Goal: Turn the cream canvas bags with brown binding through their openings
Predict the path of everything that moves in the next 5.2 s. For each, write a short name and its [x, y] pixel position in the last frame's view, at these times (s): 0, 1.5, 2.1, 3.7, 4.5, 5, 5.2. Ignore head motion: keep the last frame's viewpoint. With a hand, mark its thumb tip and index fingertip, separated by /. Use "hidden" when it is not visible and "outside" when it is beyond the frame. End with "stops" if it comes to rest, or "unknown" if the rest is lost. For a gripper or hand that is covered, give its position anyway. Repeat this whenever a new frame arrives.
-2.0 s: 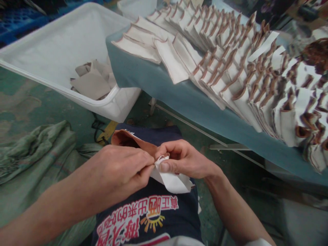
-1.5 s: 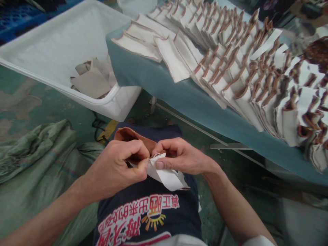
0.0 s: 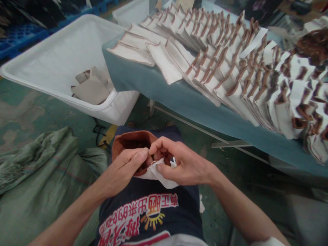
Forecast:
cream canvas bag with brown binding: [143, 156] [149, 151] [144, 156] hidden hidden hidden hidden
cream canvas bag with brown binding: [132, 55] [132, 55] [132, 55] [132, 55] [68, 10] [124, 112] [146, 123]
left hand: [150, 151]/[143, 170] [151, 158]/[147, 170] [153, 168]/[143, 183] [129, 48]/[128, 63] [77, 12]/[80, 31] unknown
right hand: [160, 169]/[152, 158] [155, 164]/[161, 163] [163, 156]/[163, 166] [162, 92]/[161, 83] [152, 77]/[159, 68] [140, 116]/[132, 111] [160, 125]/[150, 125]

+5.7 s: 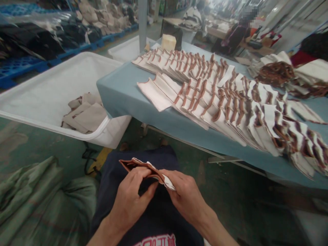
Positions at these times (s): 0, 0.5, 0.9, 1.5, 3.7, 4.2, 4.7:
cream canvas bag with brown binding: [146, 171] [149, 185] [147, 186] [142, 179] hidden hidden [145, 150]
white fabric strip: [226, 76] [226, 76] [226, 76] [226, 76] [226, 73] [224, 66] [179, 117]
left hand: [150, 178]/[153, 176] [145, 191]/[147, 201] [149, 190]/[150, 201] [143, 180]/[141, 197] unknown
right hand: [166, 180]/[154, 176] [150, 199]/[155, 184] [150, 192]/[157, 188] [143, 184]/[149, 185] [228, 67]/[232, 68] [226, 56]/[226, 61] [180, 109]/[180, 118]

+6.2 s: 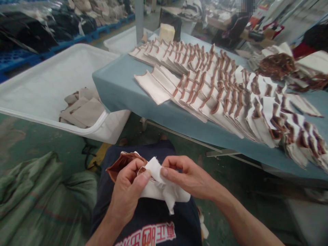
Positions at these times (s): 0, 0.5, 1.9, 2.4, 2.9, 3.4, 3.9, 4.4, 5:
cream canvas bag with brown binding: [146, 181] [146, 180] [139, 176] [139, 178] [141, 176] [142, 176] [136, 173] [138, 183] [140, 190]
white fabric strip: [163, 179] [165, 172] [152, 173] [150, 176] [150, 174] [155, 181] [154, 190] [151, 199] [149, 214]
left hand: [151, 169]/[147, 176] [148, 168]/[145, 179] [146, 168]/[153, 175] [141, 170]/[147, 177] [143, 170]/[148, 177] [144, 179]/[147, 182] [146, 180]/[145, 184] [141, 181]/[140, 183] [139, 190]/[147, 198]
right hand: [155, 171]/[166, 180] [165, 172]/[162, 165] [150, 167]/[154, 174] [147, 172]/[153, 177] [148, 170]/[155, 175] [147, 173]/[157, 178] [143, 173]/[150, 181] [142, 178]/[149, 185] [136, 199]/[137, 178]

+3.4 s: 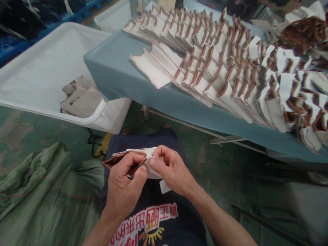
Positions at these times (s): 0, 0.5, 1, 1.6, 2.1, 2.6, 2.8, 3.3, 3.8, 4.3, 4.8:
cream canvas bag with brown binding: [141, 163] [135, 160] [137, 169] [137, 176] [136, 172] [139, 169] [140, 170] [139, 170] [143, 169] [149, 168] [151, 167]
white fabric strip: [155, 167] [154, 175] [151, 184] [147, 200] [144, 192] [142, 187] [142, 187] [144, 194] [143, 195] [146, 191] [156, 201]
left hand: [143, 165]/[146, 168] [145, 166]/[144, 170] [139, 167]/[139, 169] [135, 176]/[145, 184] [132, 166]/[138, 172] [128, 165]/[142, 166] [128, 164]/[138, 165] [136, 166]/[126, 184] [150, 164]/[133, 180] [146, 159]/[129, 177] [146, 182]/[134, 201]
right hand: [145, 159]/[156, 164] [142, 160]/[150, 167] [140, 164]/[149, 171] [132, 186]/[133, 164] [146, 167]/[158, 168] [140, 169]/[145, 167] [145, 164]/[145, 165] [150, 167]/[149, 173] [147, 169]/[158, 176] [155, 163]/[163, 167] [160, 175]/[169, 171]

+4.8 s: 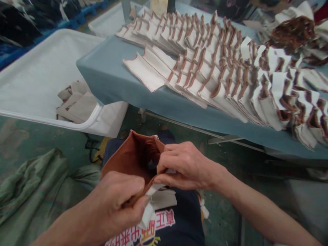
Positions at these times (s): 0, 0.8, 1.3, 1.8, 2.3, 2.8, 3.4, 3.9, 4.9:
cream canvas bag with brown binding: [142, 174] [135, 197] [133, 187] [135, 183] [132, 182] [131, 189] [135, 190] [134, 186] [127, 196]
left hand: [138, 191]/[125, 211] [132, 188]/[128, 163] [135, 164]/[134, 172] [129, 156]/[135, 167] [122, 157]/[132, 168] [118, 166]/[130, 175] [123, 162]/[126, 173] unknown
right hand: [151, 183]/[162, 178] [129, 184]/[153, 165] [127, 170]/[146, 161] [133, 163]/[146, 156] [138, 156]/[139, 153] [137, 164]/[139, 167] [135, 166]/[141, 166] [132, 161]/[140, 163] [124, 180]/[137, 178]

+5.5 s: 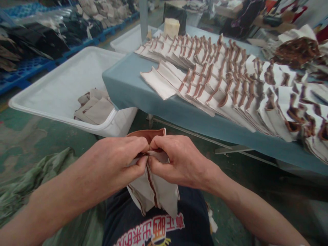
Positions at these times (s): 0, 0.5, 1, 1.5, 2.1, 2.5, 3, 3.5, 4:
cream canvas bag with brown binding: [152, 180] [154, 175] [153, 173] [153, 178] [156, 178] [159, 180] [160, 189] [172, 179] [173, 175]
left hand: [140, 157]/[139, 165] [140, 151]/[138, 163] [142, 152]/[147, 152] [149, 158]/[143, 165] [145, 161]/[132, 175] [146, 164]/[131, 191] [134, 164]/[117, 194] [132, 146]/[139, 139] [163, 150]/[163, 157]
right hand: [153, 159]/[157, 160] [152, 160]/[162, 162] [157, 158]/[162, 162] [158, 165]/[163, 171] [158, 168]/[160, 165] [161, 155]/[170, 158] [172, 151]/[167, 157] [173, 164]/[175, 164] [170, 149]/[175, 152]

